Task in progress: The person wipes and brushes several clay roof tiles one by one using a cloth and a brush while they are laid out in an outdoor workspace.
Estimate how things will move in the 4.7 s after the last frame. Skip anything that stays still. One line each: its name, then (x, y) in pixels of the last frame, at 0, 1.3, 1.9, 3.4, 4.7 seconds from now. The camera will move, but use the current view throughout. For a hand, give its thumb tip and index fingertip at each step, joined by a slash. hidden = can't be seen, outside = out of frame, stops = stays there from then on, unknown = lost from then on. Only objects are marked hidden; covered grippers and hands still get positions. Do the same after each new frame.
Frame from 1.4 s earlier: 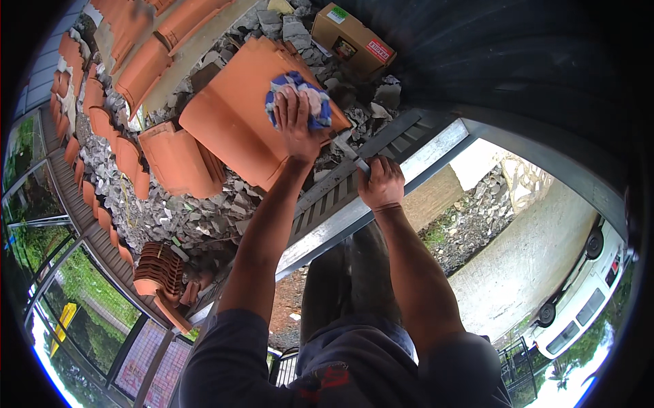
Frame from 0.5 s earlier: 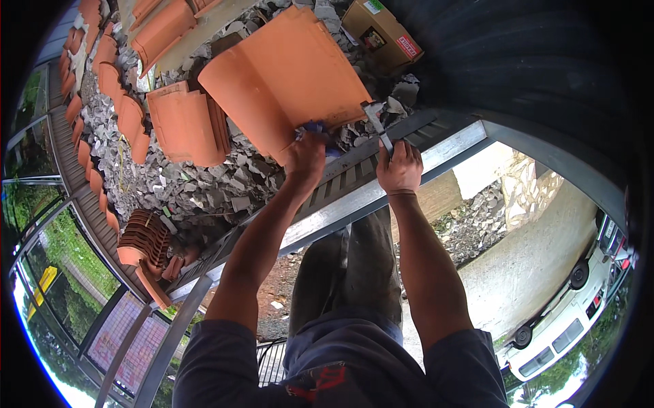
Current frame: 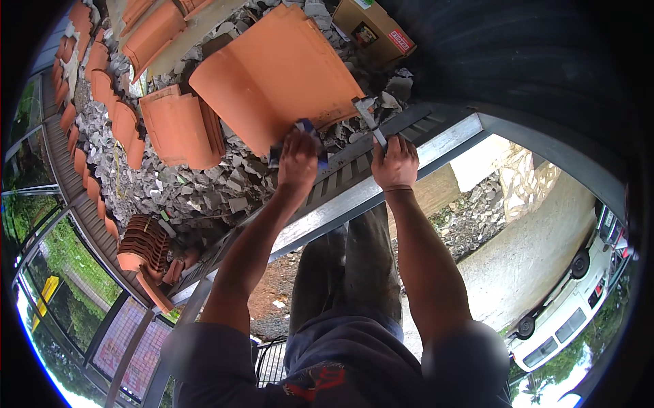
blue and white cloth: (305, 141) (259, 212) (260, 215) hidden (260, 214)
metal scraper tool with dark handle: (372, 124) (355, 110) (338, 119) (339, 121) (335, 118)
left hand: (310, 151)/(317, 140) (254, 215)/(249, 208) (257, 216)/(253, 210) unknown
right hand: (378, 143)/(387, 141) (347, 127)/(355, 127) (344, 137)/(347, 130) (342, 142)/(348, 141) (345, 139)/(347, 134)

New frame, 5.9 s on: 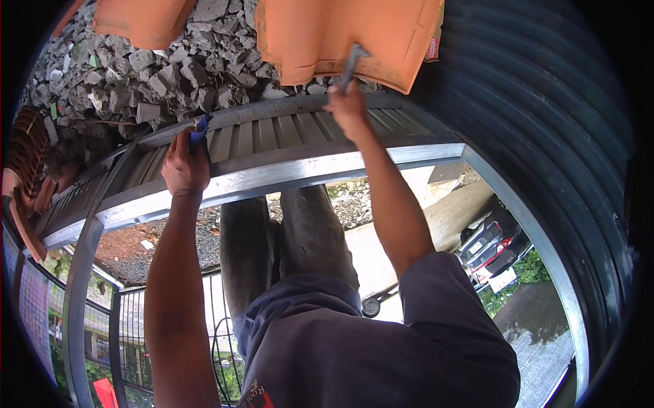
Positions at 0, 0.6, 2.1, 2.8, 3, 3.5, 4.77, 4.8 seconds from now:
blue and white cloth: (200, 133) (200, 134) (220, 116) (315, 105) outside (348, 57) (295, 103) (298, 98)
metal scraper tool with dark handle: (349, 69) (387, 73) (424, 102) (412, 90) (413, 90) (419, 93) stops
left hand: (197, 139)/(193, 127) (195, 138)/(191, 127) (217, 107)/(211, 91) (316, 94)/(317, 83) outside (348, 64)/(347, 54) (296, 87)/(299, 74) (295, 90)/(296, 78)
right hand: (331, 84)/(336, 90) (349, 85)/(358, 90) (422, 110)/(429, 106) (410, 109)/(418, 108) (412, 109)/(420, 108) stops

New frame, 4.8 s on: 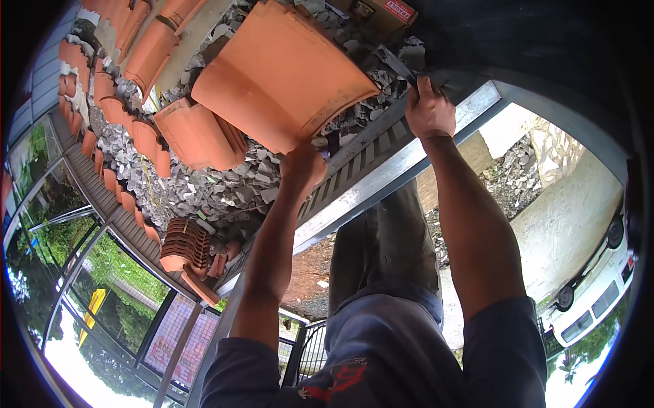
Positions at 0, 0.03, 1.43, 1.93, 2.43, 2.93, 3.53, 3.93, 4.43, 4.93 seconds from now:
blue and white cloth: (323, 155) (323, 150) (265, 135) (286, 207) (284, 196) stops
metal scraper tool with dark handle: (400, 67) (403, 67) (421, 54) (429, 61) outside outside (219, 65) (128, 189) (149, 164) (159, 145)
orange clay roof tile: (283, 80) (283, 80) (283, 80) (283, 80) (278, 73) (284, 69) (220, 155) (184, 228) (181, 171) (188, 134)
left hand: (313, 146)/(312, 134) (314, 148)/(313, 137) (267, 143)/(251, 132) (287, 213)/(281, 206) (293, 206)/(282, 201) (294, 206)/(282, 202) (297, 203)/(287, 199) stops
right hand: (411, 84)/(420, 83) (414, 85)/(422, 84) (422, 74)/(435, 66) (422, 79)/(439, 75) (329, 29)/(340, 3) (339, 27)/(351, 9) (258, 98)/(253, 79) (147, 194)/(141, 187) (139, 159)/(144, 160) (156, 135)/(152, 134)

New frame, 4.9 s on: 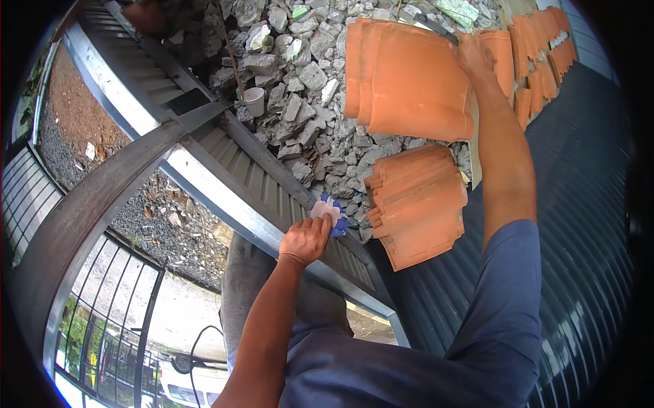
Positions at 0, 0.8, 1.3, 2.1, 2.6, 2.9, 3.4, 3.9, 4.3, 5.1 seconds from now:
blue and white cloth: (329, 215) (326, 216) (316, 211) (387, 201) (446, 207) (341, 255) (441, 222) (450, 230) (405, 252) (422, 249)
metal scraper tool with dark handle: (434, 28) (414, 121) (353, 239) (367, 270) (372, 270) stops
orange clay roof tile: (421, 84) (427, 103) (436, 106) stops
left hand: (322, 233)/(326, 214) (314, 230)/(323, 214) (309, 223)/(315, 210) (381, 203)/(395, 198) (435, 207)/(448, 210) (352, 245)/(354, 238) (426, 225)/(442, 231) (453, 233)/(458, 225) (400, 250)/(412, 251) (406, 254)/(406, 262)
right hand: (453, 50)/(455, 42) (403, 123)/(419, 125) (346, 243)/(348, 236) (371, 276)/(371, 280) (377, 275)/(375, 280) (373, 277)/(372, 281) (377, 274)/(374, 279) stops

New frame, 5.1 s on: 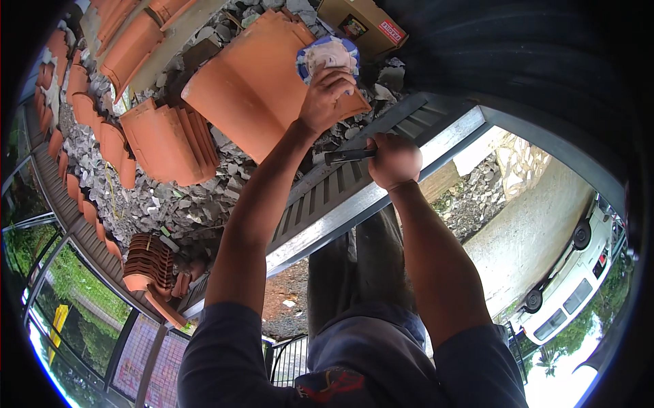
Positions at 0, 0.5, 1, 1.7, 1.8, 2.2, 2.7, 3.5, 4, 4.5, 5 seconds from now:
blue and white cloth: (328, 61) (328, 55) (211, 20) (158, 78) (175, 73) (272, 177) (217, 115) (293, 155) (222, 62) (316, 159) (315, 192)
metal scraper tool with dark handle: (349, 155) (349, 156) (354, 156) (358, 151) (363, 151) (362, 152) (364, 152) (367, 151) (361, 153) (357, 158) (368, 154)
left hand: (339, 90)/(350, 90) (345, 77)/(343, 49) (229, 26)/(217, 18) (167, 74)/(158, 63) (186, 77)/(176, 63) (265, 175)/(263, 172) (234, 118)/(217, 102) (305, 174)/(314, 162) (246, 51)/(240, 34) (309, 158)/(306, 146) (316, 193)/(313, 189)

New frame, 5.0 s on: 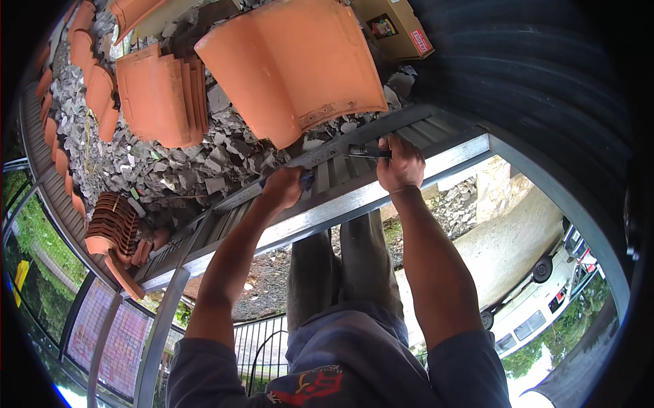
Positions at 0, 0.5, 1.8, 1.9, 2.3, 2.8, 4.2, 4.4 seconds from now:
blue and white cloth: (302, 180) (279, 198) stops
metal scraper tool with dark handle: (369, 152) (362, 134) (345, 103) (361, 100) (308, 124) (324, 113) (331, 108) (320, 112)
left hand: (303, 180)/(300, 176) (276, 212)/(266, 197) stops
right hand: (383, 141)/(387, 145) (375, 142)/(384, 138) (342, 128)/(349, 126) (355, 125)/(361, 123) (301, 154)/(306, 152) (320, 140)/(324, 139) (324, 136)/(330, 138) (314, 135)/(321, 136)

